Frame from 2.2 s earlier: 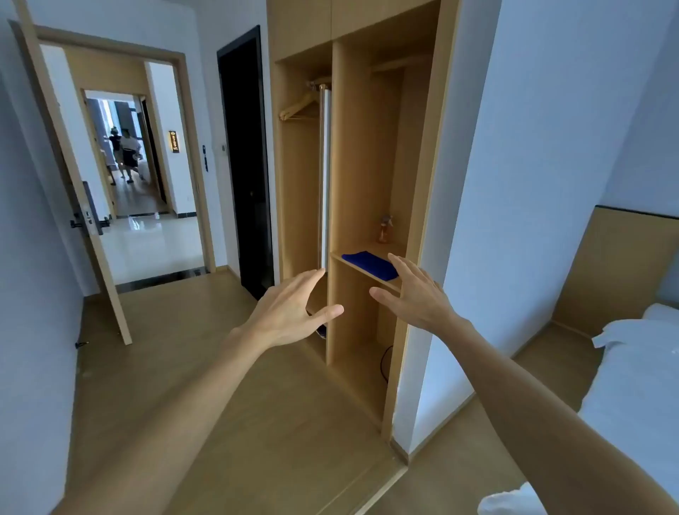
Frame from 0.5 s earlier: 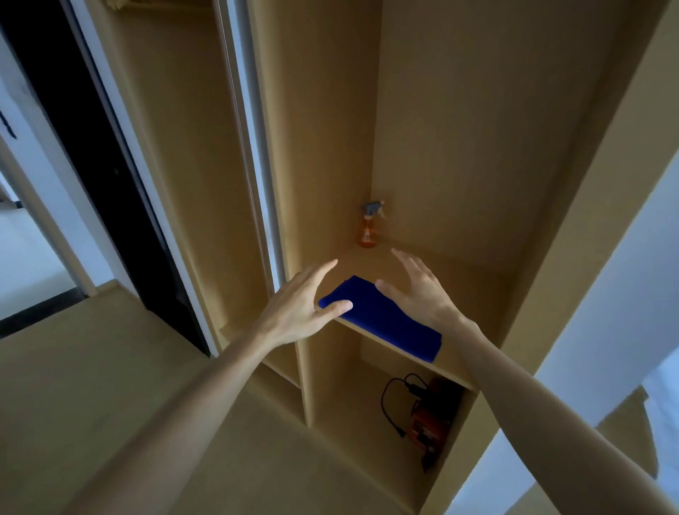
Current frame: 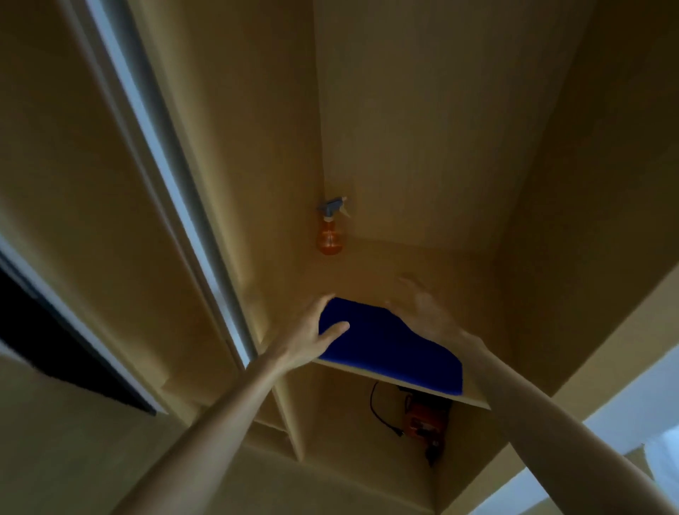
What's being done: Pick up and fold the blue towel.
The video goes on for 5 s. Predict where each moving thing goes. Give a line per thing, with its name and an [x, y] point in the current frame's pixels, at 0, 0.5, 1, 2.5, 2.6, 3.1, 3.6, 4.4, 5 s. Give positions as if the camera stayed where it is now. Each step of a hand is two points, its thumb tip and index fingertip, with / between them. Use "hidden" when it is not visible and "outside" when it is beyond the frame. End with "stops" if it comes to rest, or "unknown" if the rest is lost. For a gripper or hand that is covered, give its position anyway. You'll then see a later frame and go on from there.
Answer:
blue towel: [389, 346] [380, 338] [380, 352] [378, 284] [382, 278] [388, 245] [380, 253] [375, 236] [377, 239]
left hand: [347, 320]/[336, 289] [361, 332]/[358, 310] [338, 385]/[349, 335] [374, 265]/[382, 263] [370, 258]/[379, 253] [367, 231]/[382, 227] [357, 244]/[367, 246] [344, 210]/[359, 211] [368, 206]/[377, 195]
right hand: [385, 299]/[395, 275] [399, 339]/[412, 323] [397, 397]/[407, 357] [395, 281]/[381, 271] [418, 264]/[411, 258] [418, 238]/[400, 242] [396, 240]/[401, 236] [407, 237]/[404, 214] [384, 219]/[379, 213]

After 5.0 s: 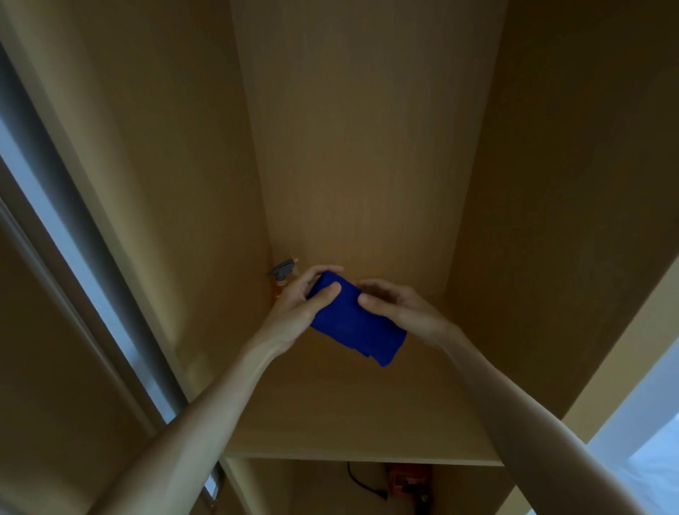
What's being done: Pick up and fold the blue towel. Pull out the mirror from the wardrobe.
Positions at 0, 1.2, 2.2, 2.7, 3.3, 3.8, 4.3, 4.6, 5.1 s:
blue towel: [355, 320] [26, 335] outside outside outside outside outside outside outside
framed full-length mirror: [85, 265] [85, 265] [20, 196] [14, 218] outside outside outside outside outside
left hand: [339, 283]/[345, 270] outside/[66, 275] outside outside outside outside outside outside outside
right hand: [357, 295]/[349, 286] [51, 332]/[71, 347] outside outside outside outside outside unknown

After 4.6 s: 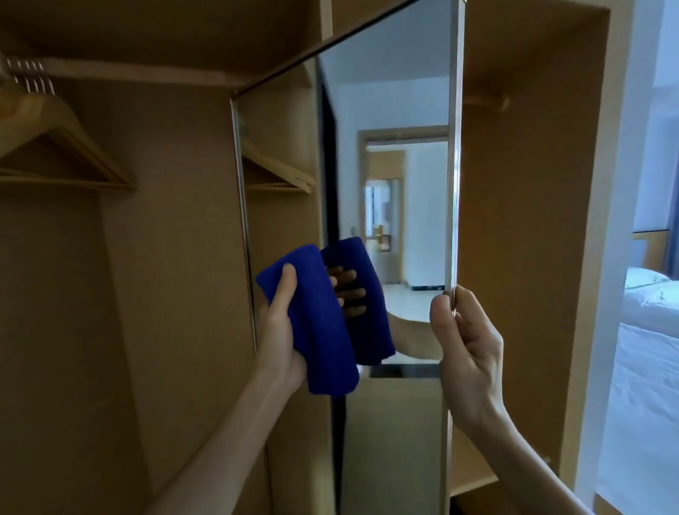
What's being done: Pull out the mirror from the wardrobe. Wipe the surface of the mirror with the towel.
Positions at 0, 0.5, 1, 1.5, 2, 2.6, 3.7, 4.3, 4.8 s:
blue towel: [314, 320] [312, 321] [320, 326] [354, 295] [396, 219] [426, 105] [319, 87] [386, 100] [363, 100]
framed full-length mirror: [361, 308] [332, 317] [323, 311] [334, 302] [334, 302] [330, 283] [331, 271] [327, 278] [324, 281]
left hand: [294, 269]/[339, 278] [291, 271]/[324, 277] [310, 270]/[332, 283] [362, 227]/[365, 224] [287, 155]/[274, 139] [193, 132]/[212, 156] [186, 132]/[210, 140] [182, 127]/[213, 158] [182, 133]/[208, 151]
right hand: [440, 300]/[433, 326] [452, 265]/[447, 300] [451, 251]/[452, 250] [356, 267]/[343, 275] [381, 166]/[386, 165] [418, 63]/[435, 31] [253, 26]/[290, 39] [347, 46]/[373, 49] [321, 38]/[342, 43]

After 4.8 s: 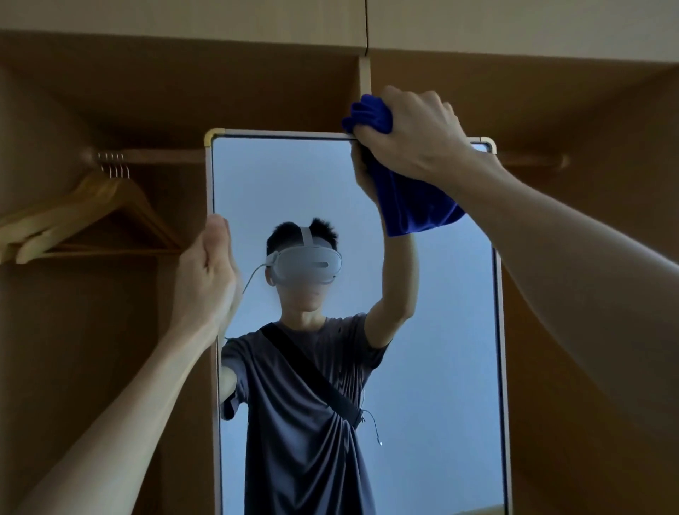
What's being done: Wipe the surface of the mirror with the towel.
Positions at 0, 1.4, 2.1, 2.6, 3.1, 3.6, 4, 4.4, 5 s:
blue towel: [403, 175] [454, 183] [411, 184] [309, 234] [268, 218] [269, 213] [296, 336] [336, 287] [410, 225]
framed full-length mirror: [359, 372] [362, 384] [368, 379] [372, 376] [371, 373] [374, 376] [372, 386] [365, 384] [369, 378]
left hand: [216, 218]/[242, 231] [223, 260]/[239, 303] [229, 262]/[247, 297] [227, 269]/[251, 291] [223, 278]/[258, 301] [193, 319]/[206, 311] [195, 336]/[263, 345] [222, 333]/[231, 383] [224, 328]/[238, 363]
right hand: [359, 120]/[380, 123] [447, 157]/[475, 118] [397, 160]/[409, 124] [279, 244]/[265, 201] [230, 226]/[233, 180] [237, 219]/[246, 169] [264, 338]/[255, 305] [313, 289]/[318, 248] [394, 212]/[413, 174]

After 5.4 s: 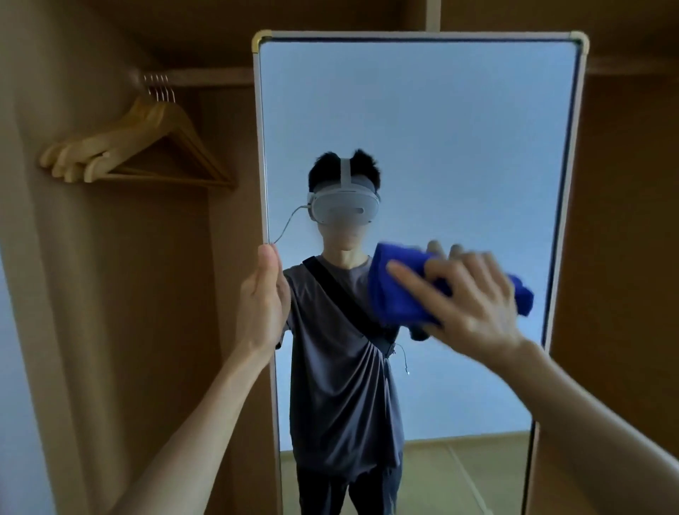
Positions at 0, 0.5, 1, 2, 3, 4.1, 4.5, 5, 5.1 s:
blue towel: [440, 287] [512, 292] [575, 129] [416, 412] [412, 326] [315, 273] [352, 442] [332, 418] [338, 489]
framed full-length mirror: [412, 313] [403, 320] [400, 322] [398, 330] [407, 326] [407, 321] [406, 319] [409, 323] [411, 324]
left hand: [270, 242]/[288, 282] [264, 243]/[287, 286] [268, 250]/[293, 268] [265, 275]/[280, 321] [266, 274]/[277, 329] [273, 341]/[292, 330] [262, 330]/[301, 333] [254, 359]/[304, 365] [256, 358]/[289, 359]
right hand: [413, 287]/[399, 254] [493, 288]/[500, 251] [569, 98]/[612, 72] [398, 403]/[380, 384] [401, 319]/[386, 293] [300, 273]/[290, 236] [329, 438]/[307, 425] [311, 413]/[292, 393] [318, 484]/[291, 474]

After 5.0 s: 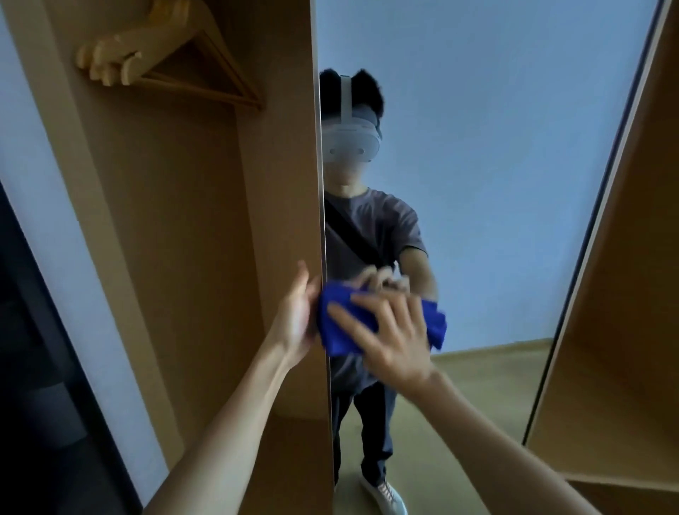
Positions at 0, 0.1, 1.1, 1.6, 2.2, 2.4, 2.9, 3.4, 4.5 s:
blue towel: [377, 319] [379, 380] [450, 383] [494, 338] [563, 259] [549, 293] [540, 304] [536, 314] [497, 453]
framed full-length mirror: [456, 234] [457, 236] [449, 246] [446, 244] [447, 242] [447, 240] [447, 234] [438, 265] [425, 420]
left hand: [300, 266]/[347, 275] [303, 265]/[332, 271] [323, 281]/[342, 304] [317, 278]/[343, 302] [320, 277]/[354, 294] [321, 279]/[351, 297] [327, 276]/[348, 293] [329, 295]/[347, 322] [334, 420]/[347, 437]
right hand: [356, 315]/[339, 295] [361, 376]/[336, 366] [436, 381]/[408, 372] [488, 331]/[470, 314] [561, 263]/[564, 225] [547, 304]/[551, 265] [536, 320]/[542, 281] [538, 324]/[542, 289] [492, 456]/[502, 432]

